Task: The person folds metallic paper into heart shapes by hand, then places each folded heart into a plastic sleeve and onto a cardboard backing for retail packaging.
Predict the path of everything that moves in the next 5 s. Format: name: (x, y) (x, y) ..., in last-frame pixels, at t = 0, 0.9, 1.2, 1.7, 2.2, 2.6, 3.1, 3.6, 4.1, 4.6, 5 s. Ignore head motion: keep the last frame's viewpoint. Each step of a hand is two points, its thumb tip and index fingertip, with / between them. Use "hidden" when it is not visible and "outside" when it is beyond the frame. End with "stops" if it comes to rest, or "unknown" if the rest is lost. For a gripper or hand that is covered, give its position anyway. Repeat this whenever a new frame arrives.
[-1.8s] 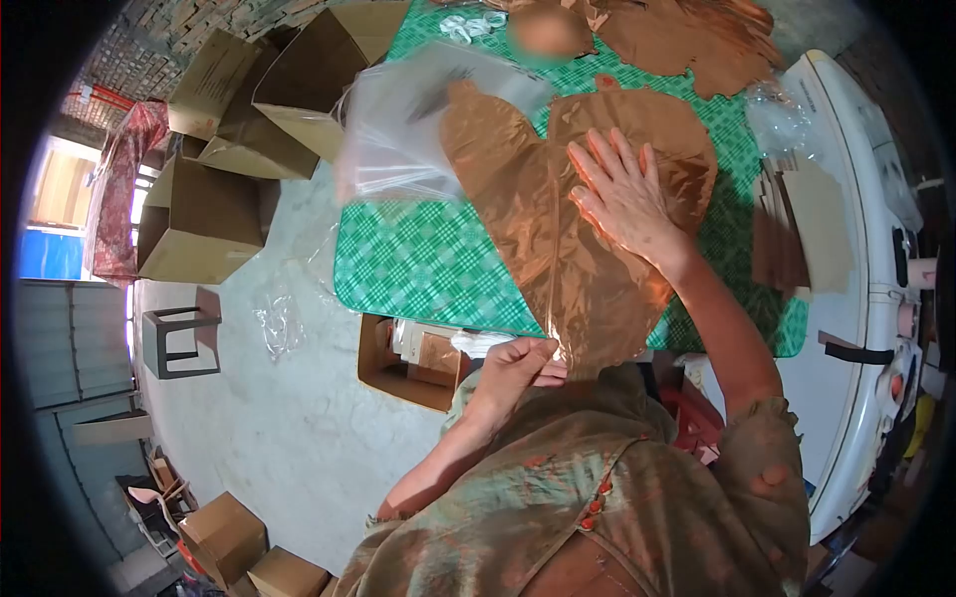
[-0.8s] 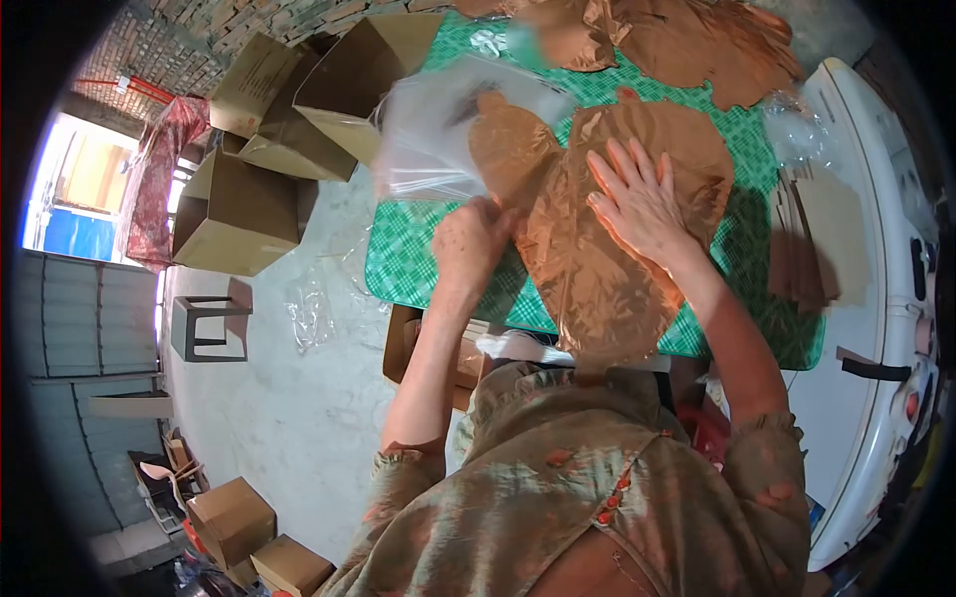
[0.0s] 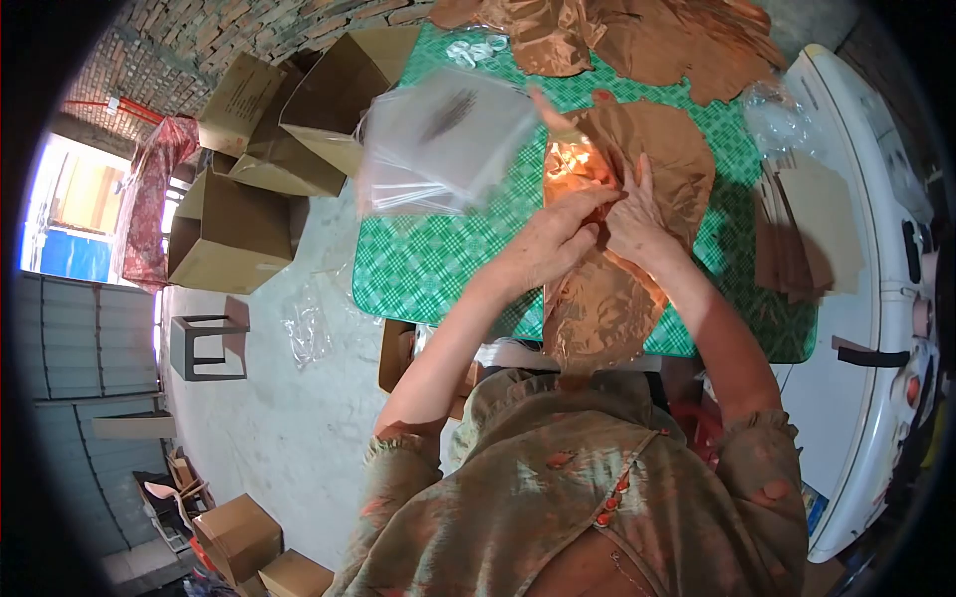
left hand: (590, 230)/(610, 194) (584, 206)/(568, 158) (587, 208)/(572, 159) (591, 214)/(574, 164) (597, 215)/(584, 160) (605, 251)/(602, 191) (621, 209)/(613, 148) stops
right hand: (582, 221)/(579, 176) (578, 200)/(576, 158) (587, 198)/(582, 157) (582, 196)/(577, 155) (607, 172)/(599, 135) (604, 172)/(597, 133) (610, 177)/(601, 140) (644, 157)/(642, 121) (674, 120)/(689, 123) (678, 121)/(687, 113) (667, 100)/(682, 105)

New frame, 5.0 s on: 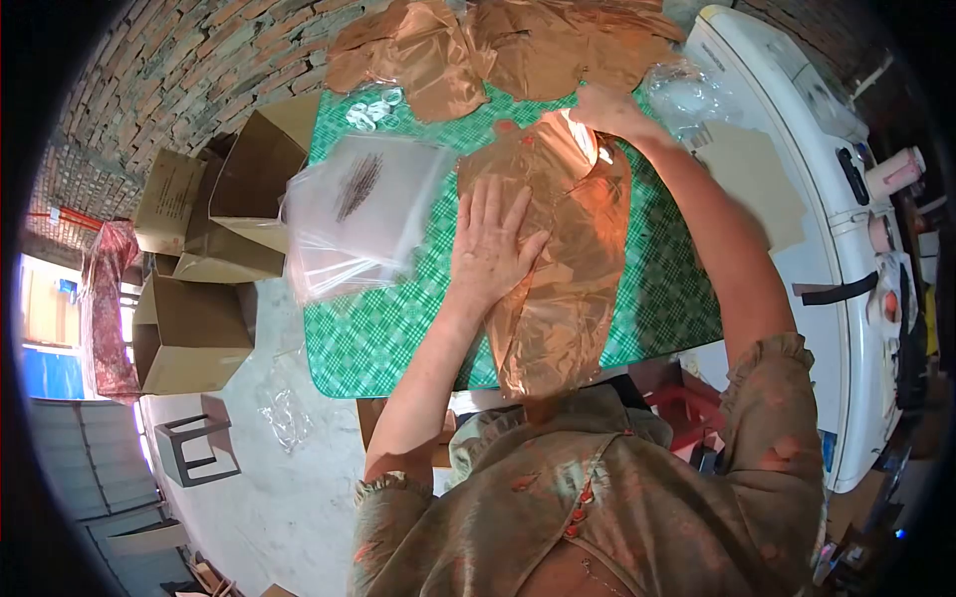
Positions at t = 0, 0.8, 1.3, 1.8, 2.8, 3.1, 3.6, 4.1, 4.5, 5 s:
right hand: (567, 112)/(585, 112) (586, 142)/(576, 127) (558, 168)/(545, 141) (552, 176)/(539, 148) (547, 185)/(533, 153) (549, 187)/(532, 160) (550, 192)/(531, 166) (539, 186)/(530, 168) (532, 180)/(518, 166) (536, 180)/(518, 160)

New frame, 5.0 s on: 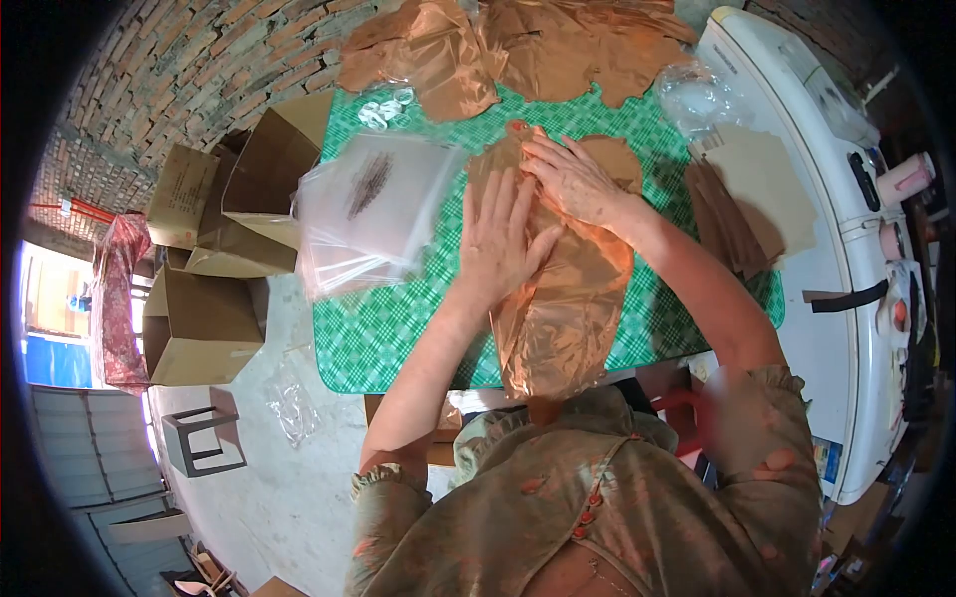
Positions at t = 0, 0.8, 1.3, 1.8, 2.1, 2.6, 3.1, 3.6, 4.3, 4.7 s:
left hand: (553, 230)/(529, 177) (558, 212)/(539, 171) (559, 212)/(542, 172) (554, 211)/(543, 172) (548, 209)/(541, 173) (547, 207)/(542, 173) (547, 210)/(541, 175) (551, 214)/(548, 179) (554, 218)/(551, 178) (554, 212)/(545, 168)
right hand: (546, 181)/(528, 161) (574, 161)/(558, 141) (558, 170)/(549, 148) (552, 161)/(541, 139) (571, 197)/(561, 178) (626, 165)/(641, 164) (589, 142)/(596, 150) (613, 182)/(608, 164) (576, 224)/(568, 183) (565, 218)/(559, 175)

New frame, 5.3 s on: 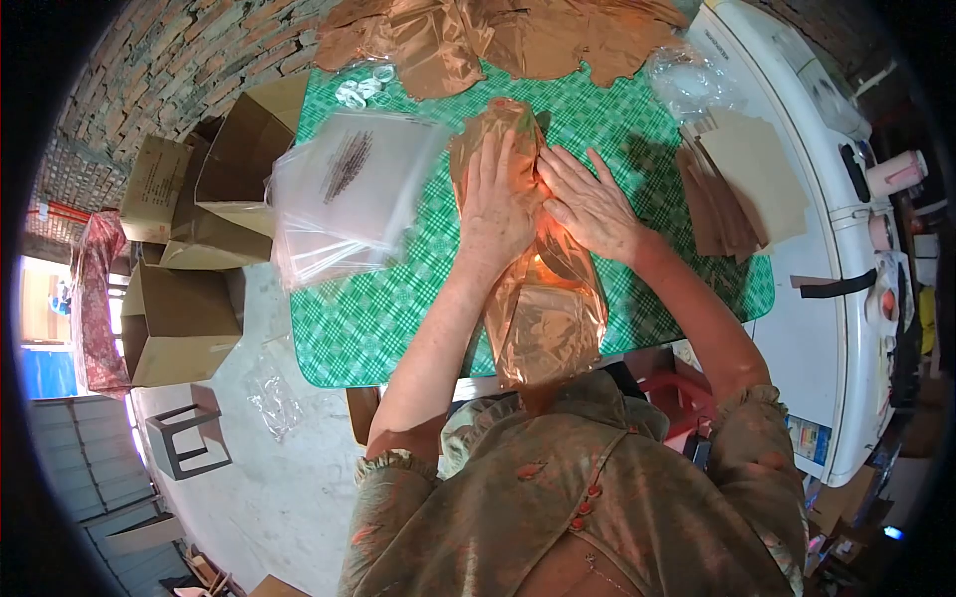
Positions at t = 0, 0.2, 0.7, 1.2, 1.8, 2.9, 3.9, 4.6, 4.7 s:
left hand: (541, 192)/(522, 144) (535, 197)/(526, 154) (488, 162)/(479, 105) (539, 187)/(535, 147) (532, 186)/(533, 147) (523, 187)/(530, 148) (522, 188)/(529, 150) (527, 183)/(525, 144) (535, 196)/(533, 155)
right hand: (548, 204)/(545, 159) (548, 205)/(544, 160) (545, 208)/(540, 162) (547, 205)/(539, 160) (573, 214)/(559, 172) (581, 266)/(568, 218) (612, 350)/(591, 329) (541, 165)/(533, 142) (542, 166)/(534, 143)

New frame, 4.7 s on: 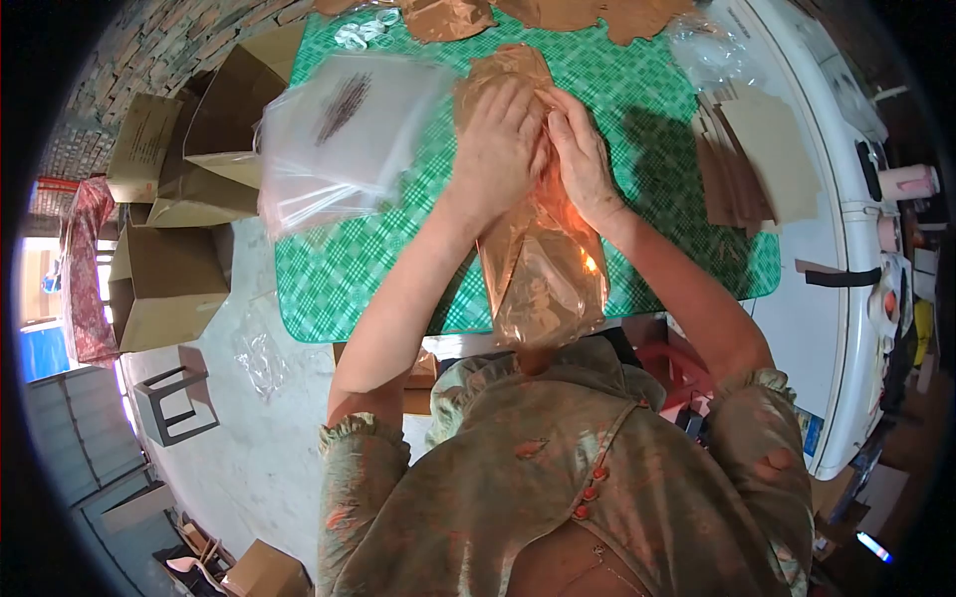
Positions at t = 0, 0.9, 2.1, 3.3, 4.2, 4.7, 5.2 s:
left hand: (545, 144)/(546, 101) (565, 235)/(565, 180) (558, 223)/(575, 179) (556, 220)/(578, 182) (559, 225)/(579, 185) (555, 217)/(572, 170) (555, 216)/(571, 174)
right hand: (556, 112)/(548, 90) (525, 146)/(510, 109) (583, 175)/(573, 129) (580, 335)/(575, 270) (540, 105)/(537, 65) (588, 207)/(582, 155) (600, 342)/(585, 292)

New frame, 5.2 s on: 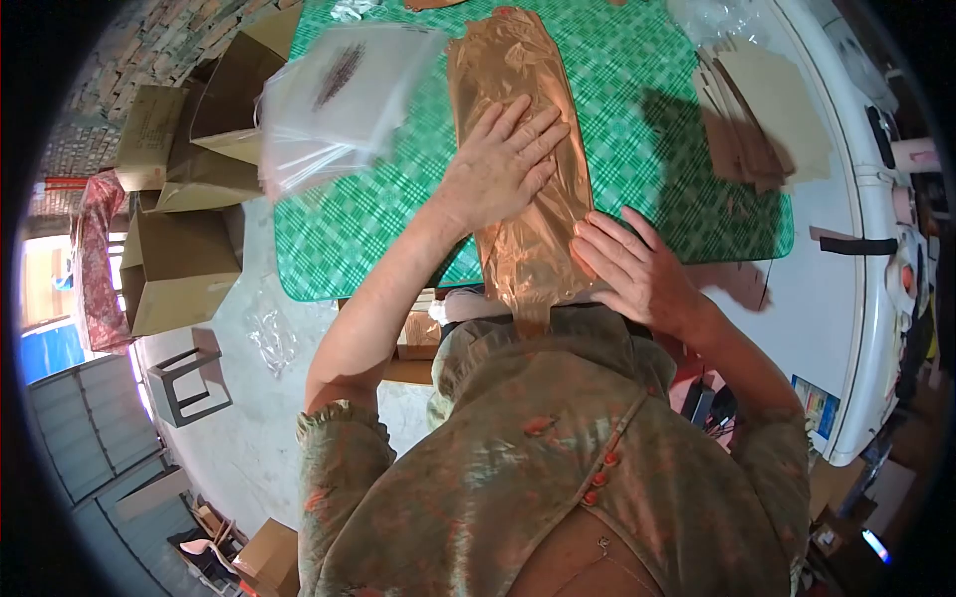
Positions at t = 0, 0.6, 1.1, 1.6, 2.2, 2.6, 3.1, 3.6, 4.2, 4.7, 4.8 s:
left hand: (549, 165)/(564, 122) (547, 164)/(562, 120) (548, 153)/(555, 110) (533, 145)/(538, 95) (459, 222)/(476, 165) (462, 202)/(484, 157) (464, 204)/(500, 171) (469, 202)/(499, 171) (483, 255)/(512, 213) (510, 277)/(531, 233) (503, 273)/(525, 221)
right hand: (601, 298)/(581, 241) (591, 216)/(566, 192) (572, 182)/(550, 162) (574, 185)/(548, 162) (576, 187)/(549, 162) (575, 185)/(549, 159) (570, 189)/(545, 165) (572, 191)/(527, 165) stops

